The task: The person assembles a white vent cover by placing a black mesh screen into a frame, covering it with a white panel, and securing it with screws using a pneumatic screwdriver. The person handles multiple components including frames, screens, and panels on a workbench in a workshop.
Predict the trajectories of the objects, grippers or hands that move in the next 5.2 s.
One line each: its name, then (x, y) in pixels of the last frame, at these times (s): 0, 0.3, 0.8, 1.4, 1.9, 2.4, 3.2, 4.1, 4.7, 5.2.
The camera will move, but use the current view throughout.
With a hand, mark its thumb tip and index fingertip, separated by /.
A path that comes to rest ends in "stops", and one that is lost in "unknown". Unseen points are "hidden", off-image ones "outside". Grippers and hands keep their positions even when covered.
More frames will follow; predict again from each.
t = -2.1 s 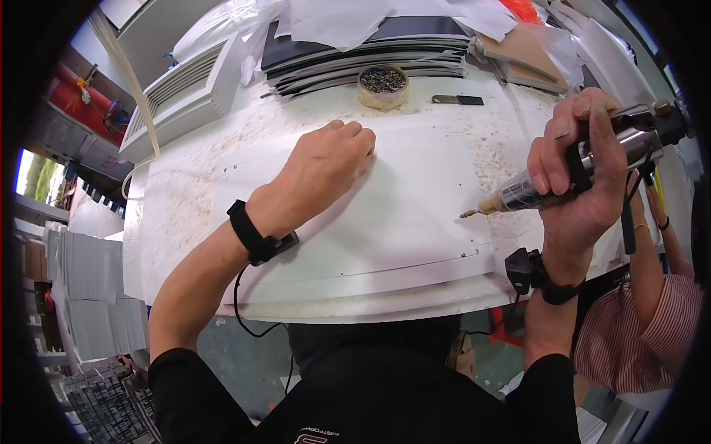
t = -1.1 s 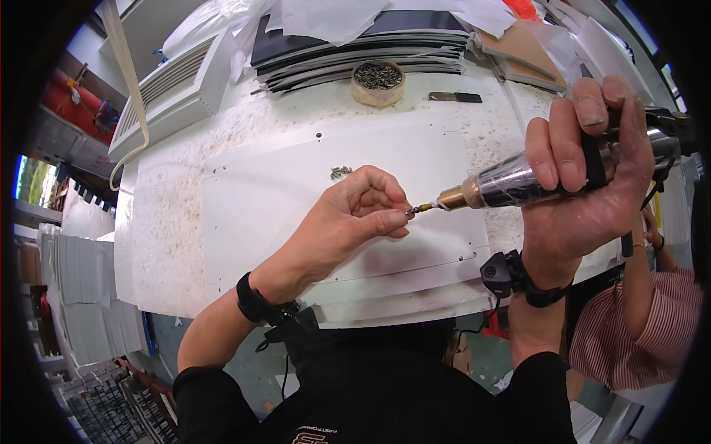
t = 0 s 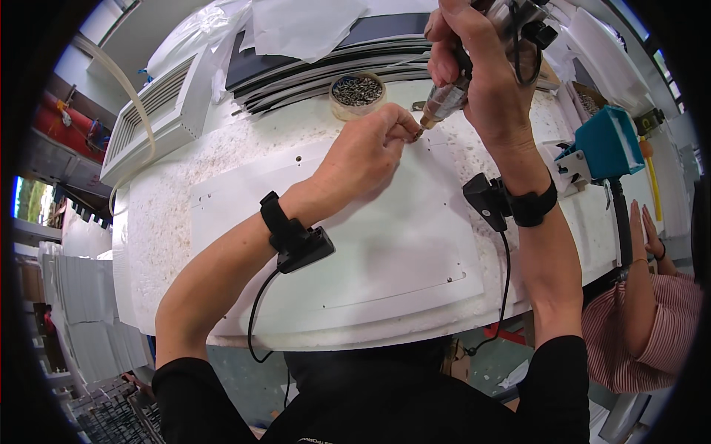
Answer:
silver pneumatic screwdriver: (478, 61) (477, 62) (481, 69) (439, 60) (443, 59) (555, 157) (572, 181) (581, 231) (570, 234) (596, 255)
small metal screw: hidden hidden hidden hidden hidden hidden hidden (402, 262) (411, 268) (463, 263)
left hand: (400, 141)/(410, 133) (397, 143)/(410, 130) (396, 162)/(409, 135) (395, 200)/(425, 165) (392, 195)/(420, 167) (310, 206)/(307, 196) (327, 219)/(328, 206) (394, 265)/(388, 252) (407, 270)/(400, 252) (453, 269)/(462, 254)
right hand: outside/(447, 28) outside/(448, 30) (463, 5)/(456, 38) (388, 13)/(398, 36) (396, 24)/(402, 46) (576, 103)/(536, 110) (619, 139)/(571, 144) (661, 179)/(635, 185) (643, 163)/(608, 173) (620, 217)/(569, 215)

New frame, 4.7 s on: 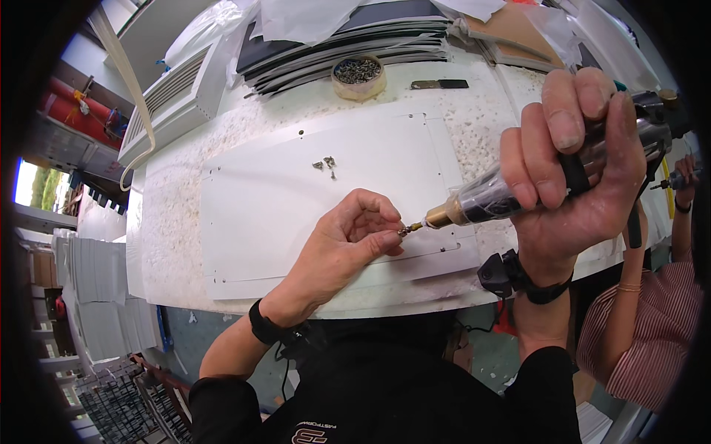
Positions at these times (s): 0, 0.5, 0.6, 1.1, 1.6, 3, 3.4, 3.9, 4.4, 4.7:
silver pneumatic screwdriver: (550, 175) (571, 178) (567, 180) (556, 180) (541, 173) (562, 161) (544, 160) (540, 158) (539, 147) (520, 96)
small metal screw: (401, 232) (456, 232) stops
small metal screw: hidden hidden hidden hidden hidden (371, 197) (407, 220) (406, 219) (418, 208) (441, 171)
left hand: (397, 234)/(392, 217) (447, 239)/(455, 223) (445, 237)/(453, 222) (441, 235)/(449, 223) (434, 231)/(449, 212) (362, 196)/(352, 195) (393, 218)/(389, 210) (393, 219)/(394, 209) (404, 213)/(405, 199) (425, 184)/(432, 166)
right hand: (621, 97)/(579, 104) (579, 118)/(535, 142) (563, 128)/(530, 150) (552, 135)/(521, 151) (494, 170)/(501, 169) (623, 97)/(573, 91) (628, 89)/(587, 89) (622, 89)/(583, 91) (612, 77)/(566, 70) (521, 9)/(497, 48)

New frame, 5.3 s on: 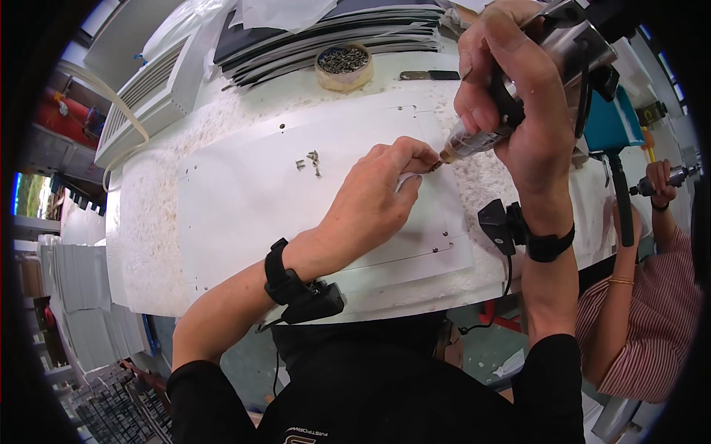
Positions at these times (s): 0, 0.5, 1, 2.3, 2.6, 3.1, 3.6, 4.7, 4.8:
silver pneumatic screwdriver: (520, 94) (503, 89) (552, 126) (554, 128) (549, 124) (549, 127) (551, 130) (551, 149) (552, 150)
left hand: (415, 182)/(425, 156) (408, 182)/(422, 148) (321, 173)/(322, 150) (320, 167)/(319, 159) (321, 165)/(326, 150) (325, 183)/(335, 173) (325, 185)/(327, 178) (384, 201)/(380, 192) (384, 200)/(380, 192)
right hand: (503, 3)/(493, 51) (468, 32)/(464, 67) (603, 71)/(555, 66) (597, 78)/(557, 75) (591, 76)/(552, 73) (591, 81)/(553, 78) (590, 81)/(551, 76) (636, 87)/(603, 83) (637, 89)/(604, 85)

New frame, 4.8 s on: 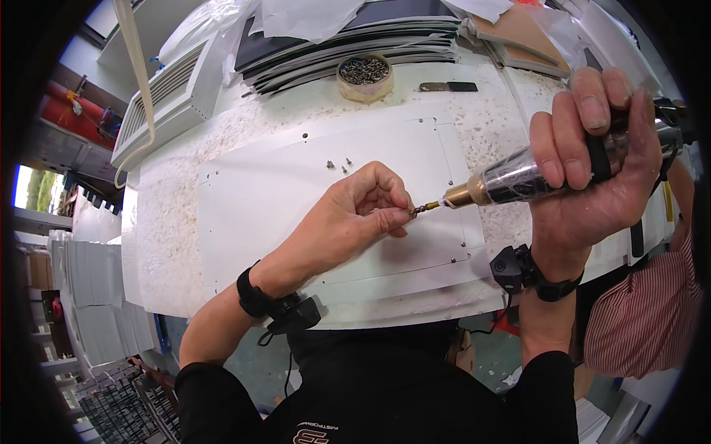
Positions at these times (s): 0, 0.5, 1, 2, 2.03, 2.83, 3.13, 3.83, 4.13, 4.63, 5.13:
silver pneumatic screwdriver: (567, 169) (561, 131) (495, 49) (507, 63) (507, 68) (542, 176) (503, 234) (375, 293) (366, 293) (277, 305) (224, 320)
small metal screw: (413, 212) (425, 188) (437, 126) (433, 130) (433, 130) (433, 130) (433, 130) hidden hidden hidden hidden
small metal screw: hidden hidden hidden hidden hidden hidden (343, 210) (352, 257) (357, 257) (367, 252) (370, 254)
left hand: (406, 211)/(402, 203) (418, 190)/(415, 177) (419, 137)/(426, 121) (370, 145)/(378, 130) (358, 158)/(363, 144) (336, 199)/(336, 187) (320, 232)/(316, 224) (303, 282)/(301, 273) (306, 283)/(303, 272) (320, 280)/(319, 268) (321, 289)/(320, 273)
right hand: (648, 109)/(617, 106) (633, 69)/(596, 61) outside/(456, 12) (450, 9)/(450, 29) (489, 8)/(474, 30) (615, 121)/(563, 116) (632, 170)/(578, 177) (595, 257)/(457, 264) (577, 239)/(420, 259) (243, 250)/(250, 254) (181, 314)/(233, 278)

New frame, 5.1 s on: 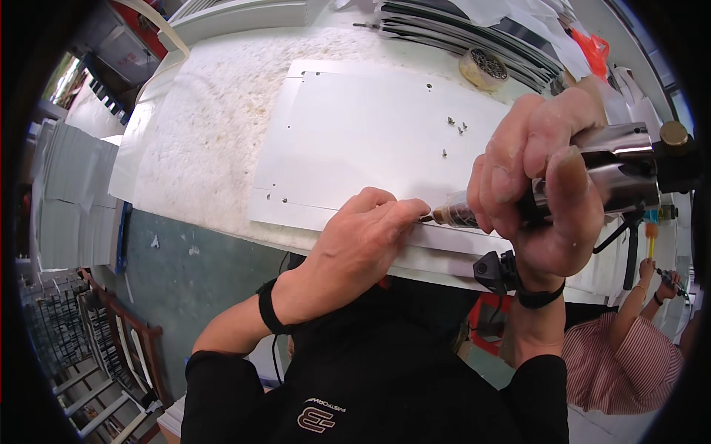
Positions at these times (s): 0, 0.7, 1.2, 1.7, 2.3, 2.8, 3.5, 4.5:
silver pneumatic screwdriver: (550, 186) (526, 177) (603, 172) (617, 180) (608, 157) (589, 129) (498, 18) (480, 12)
small metal screw: hidden hidden hidden hidden (429, 179) (424, 174) (429, 100) (433, 85)
left hand: (405, 231)/(419, 213) (403, 243)/(412, 223) (412, 181)/(423, 166) (432, 160)/(434, 153) (436, 166)/(428, 156) (429, 159)/(425, 148) (420, 90)/(426, 82) (398, 113)/(414, 94)
right hand: (574, 155)/(537, 156) (498, 187)/(492, 174) (666, 143)/(632, 136) (662, 160)/(635, 157) (680, 139)/(658, 130) (668, 100)/(641, 91) outside outside/(448, 8)

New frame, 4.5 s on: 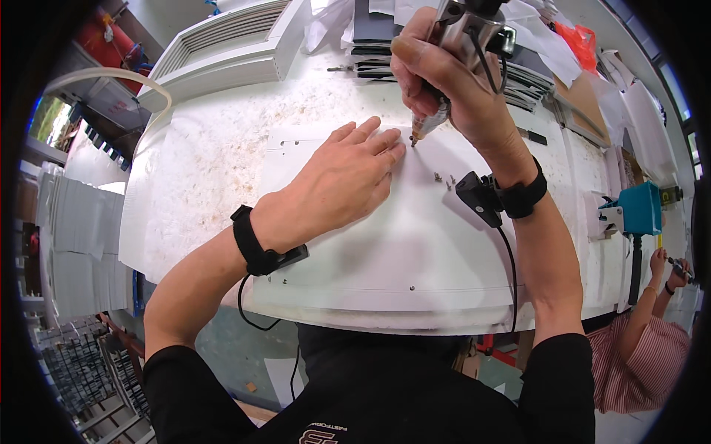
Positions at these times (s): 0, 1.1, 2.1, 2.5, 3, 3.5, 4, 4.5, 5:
silver pneumatic screwdriver: (450, 67) (573, 214) (300, 306) (224, 295) (189, 278) (175, 272) (237, 296) (594, 205) (589, 216)
small metal screw: hidden (381, 195) (280, 288) (278, 270) (276, 261) (193, 330) hidden hidden hidden
left hand: (382, 173)/(396, 146) (369, 201)/(359, 193) (274, 290)/(263, 276) (273, 276)/(265, 265) (266, 266)/(265, 255) (248, 260)/(244, 243) (266, 250)/(269, 232) (434, 185)/(437, 178) (422, 180)/(424, 174)
right hand: (402, 39)/(413, 66) (664, 164)/(627, 158) (367, 202)/(250, 281) (160, 219)/(169, 253) (125, 235)/(166, 239) (137, 267)/(171, 259) (96, 232)/(172, 227) (656, 161)/(609, 157) (650, 166)/(609, 163)

